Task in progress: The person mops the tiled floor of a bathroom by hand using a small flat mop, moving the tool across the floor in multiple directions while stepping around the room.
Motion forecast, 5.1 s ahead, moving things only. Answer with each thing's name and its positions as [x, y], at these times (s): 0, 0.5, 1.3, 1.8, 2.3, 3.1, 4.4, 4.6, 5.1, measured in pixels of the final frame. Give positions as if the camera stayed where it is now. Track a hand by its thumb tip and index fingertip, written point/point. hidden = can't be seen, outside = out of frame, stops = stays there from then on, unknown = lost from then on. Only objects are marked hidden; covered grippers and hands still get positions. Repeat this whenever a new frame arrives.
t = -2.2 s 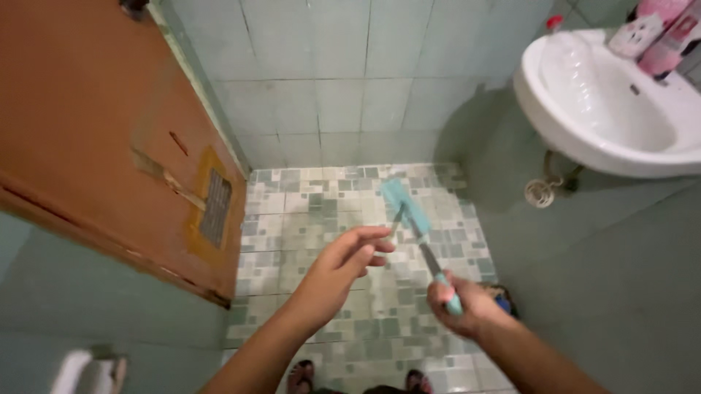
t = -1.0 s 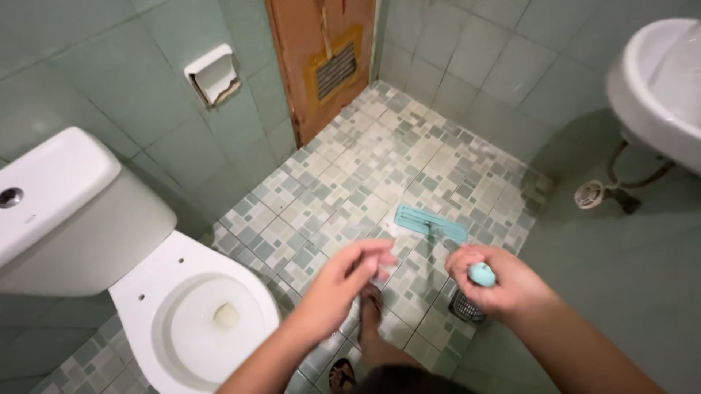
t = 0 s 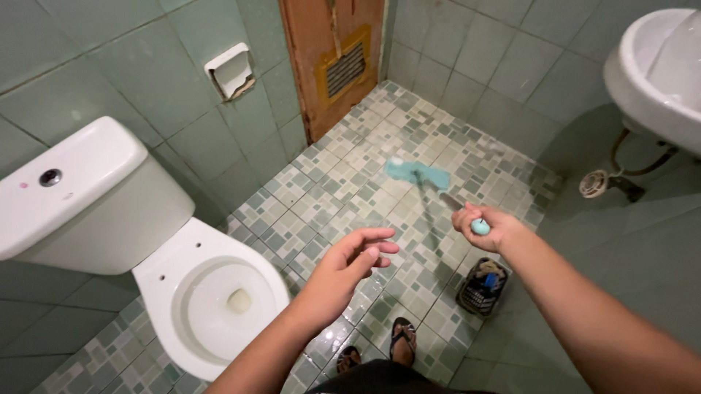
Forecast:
small teal flat mop: [418, 175] [389, 230] [435, 145] [420, 91] [434, 105] [410, 55] [392, 52] [392, 45] [381, 67]
left hand: [375, 249]/[391, 235] [344, 240]/[359, 227] [430, 128]/[438, 119] [454, 113]/[458, 123] [446, 98]/[453, 99] [394, 22]/[397, 49] [402, 36]/[410, 34] [421, 32]/[428, 28] [416, 68]/[421, 64]
right hand: [463, 204]/[461, 211] [459, 238]/[442, 245] [509, 151]/[514, 153] [463, 128]/[462, 134] [486, 117]/[485, 120] [459, 85]/[458, 92] [452, 89]/[449, 91] [434, 70]/[436, 72] [443, 105]/[431, 101]

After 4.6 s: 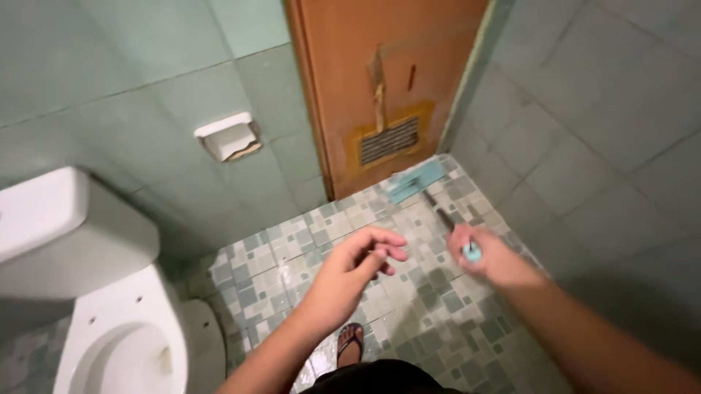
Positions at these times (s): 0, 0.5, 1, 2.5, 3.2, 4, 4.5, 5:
small teal flat mop: [417, 183] [396, 202] [345, 233] [417, 282] [442, 246] [441, 233] [434, 187] [370, 236]
left hand: [385, 251]/[401, 245] [355, 301]/[370, 292] [316, 317]/[334, 309] [354, 301]/[373, 296] [425, 283]/[442, 277] [413, 276]/[429, 268] [391, 276]/[406, 271] [328, 303]/[344, 296]
right hand: [458, 231]/[460, 234] [453, 281]/[445, 263] [401, 314]/[401, 306] [500, 339]/[482, 341] [518, 297]/[498, 304] [497, 286]/[486, 295] [460, 263]/[461, 264] [457, 272]/[448, 273]

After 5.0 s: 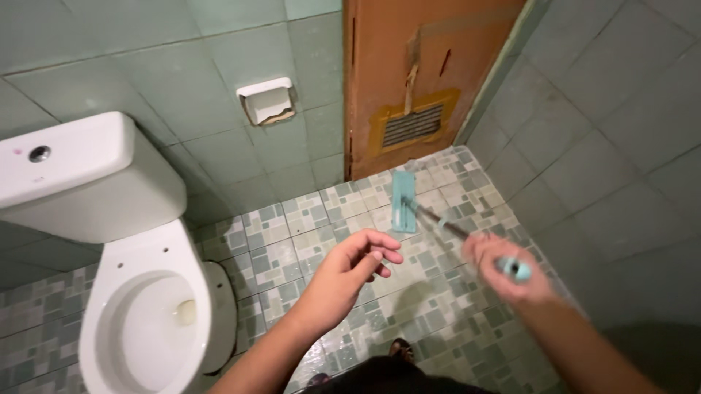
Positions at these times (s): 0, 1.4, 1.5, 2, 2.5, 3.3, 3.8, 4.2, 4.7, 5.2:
small teal flat mop: [406, 202] [457, 214] [461, 199] [475, 212] [477, 211] [472, 185] [453, 231] [471, 174] [458, 221] [465, 222]
left hand: [382, 252]/[397, 247] [458, 269]/[467, 293] [476, 263]/[485, 273] [455, 273]/[467, 249] [479, 330]/[491, 294] [456, 303]/[467, 273] [447, 300]/[460, 273] [433, 295]/[444, 267] [431, 286]/[443, 259] [418, 288]/[428, 258]
right hand: [493, 241]/[483, 241] [463, 289]/[444, 291] [487, 290]/[479, 285] [486, 268]/[482, 267] [510, 236]/[507, 241] [505, 199]/[510, 204] [507, 239]/[509, 236] [490, 204]/[493, 209] [497, 231]/[494, 231] [480, 255]/[483, 264]

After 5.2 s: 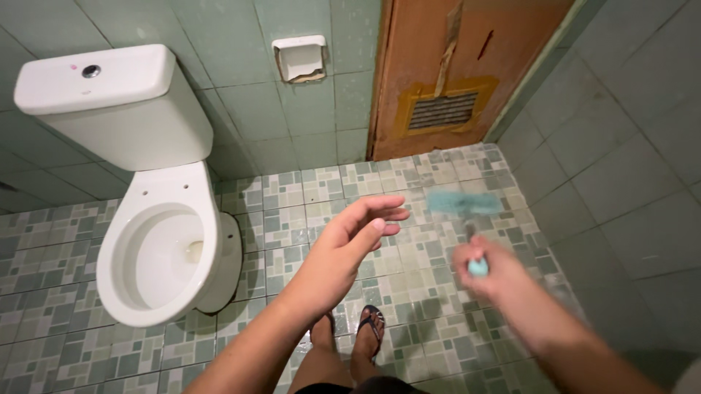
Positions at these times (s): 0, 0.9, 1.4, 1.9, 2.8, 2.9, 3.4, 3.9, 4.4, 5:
small teal flat mop: [463, 205] [445, 223] [456, 180] [437, 202] [453, 187] [452, 183] [403, 199] [410, 219] [427, 191] [475, 176]
left hand: [382, 224]/[400, 203] [407, 248]/[428, 225] [383, 269]/[405, 241] [389, 260]/[409, 233] [427, 263]/[444, 235] [418, 261]/[437, 237] [403, 258]/[420, 231] [387, 255]/[404, 230] [396, 262]/[415, 235] [411, 259]/[431, 235]
right hand: [473, 240]/[475, 248] [477, 252]/[480, 259] [493, 224]/[497, 228] [482, 221]/[485, 223] [485, 225]/[488, 233] [480, 228]/[484, 238] [463, 236]/[465, 246] [477, 263]/[474, 275] [467, 215]/[468, 215] [497, 192]/[496, 191]

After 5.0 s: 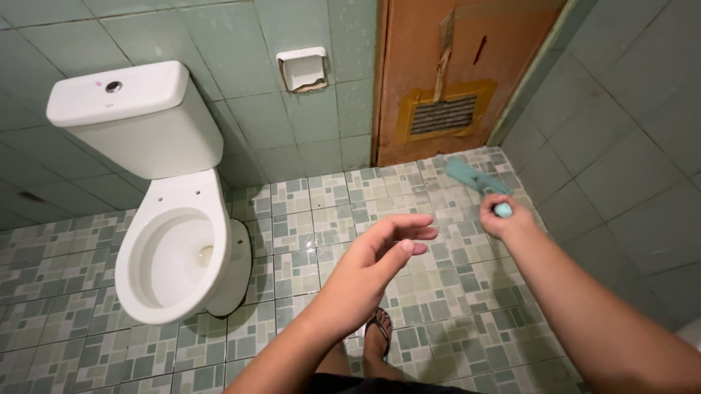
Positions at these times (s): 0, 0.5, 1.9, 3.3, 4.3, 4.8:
small teal flat mop: [479, 180] [475, 231] [457, 235] [489, 245] [515, 311] [528, 323]
left hand: [410, 244]/[430, 223] [430, 243]/[449, 225] [430, 232]/[446, 212] [353, 291]/[383, 263] [450, 296]/[484, 279] [522, 288]/[558, 277]
right hand: [501, 195]/[499, 194] [527, 198]/[529, 194] [473, 245]/[473, 247] [499, 272]/[497, 279] [567, 317]/[571, 324] [584, 345]/[571, 336]

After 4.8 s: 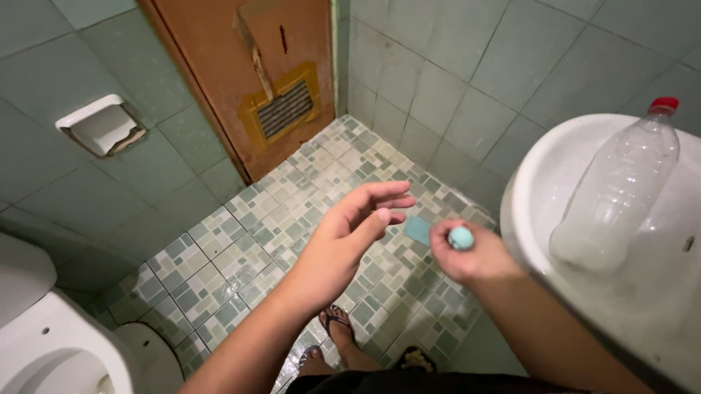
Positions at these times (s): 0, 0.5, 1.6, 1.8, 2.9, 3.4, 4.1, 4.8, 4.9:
small teal flat mop: [423, 232] [433, 223] [296, 204] [288, 192] [251, 267] [246, 223] [240, 234] [216, 247] [230, 261]
left hand: [388, 212]/[407, 189] [376, 202]/[395, 178] [199, 290]/[213, 249] [170, 309]/[187, 264] [153, 298]/[168, 255] [150, 304]/[166, 261] [146, 309]/[163, 266] [156, 299]/[174, 256] [152, 299]/[171, 257]
right hand: [460, 223]/[451, 222] [412, 241]/[412, 245] [307, 216]/[310, 223] [310, 220]/[306, 233] [313, 247]/[311, 259] [298, 231]/[295, 241] [300, 238]/[304, 241] [285, 238]/[289, 239] [303, 248]/[307, 249]

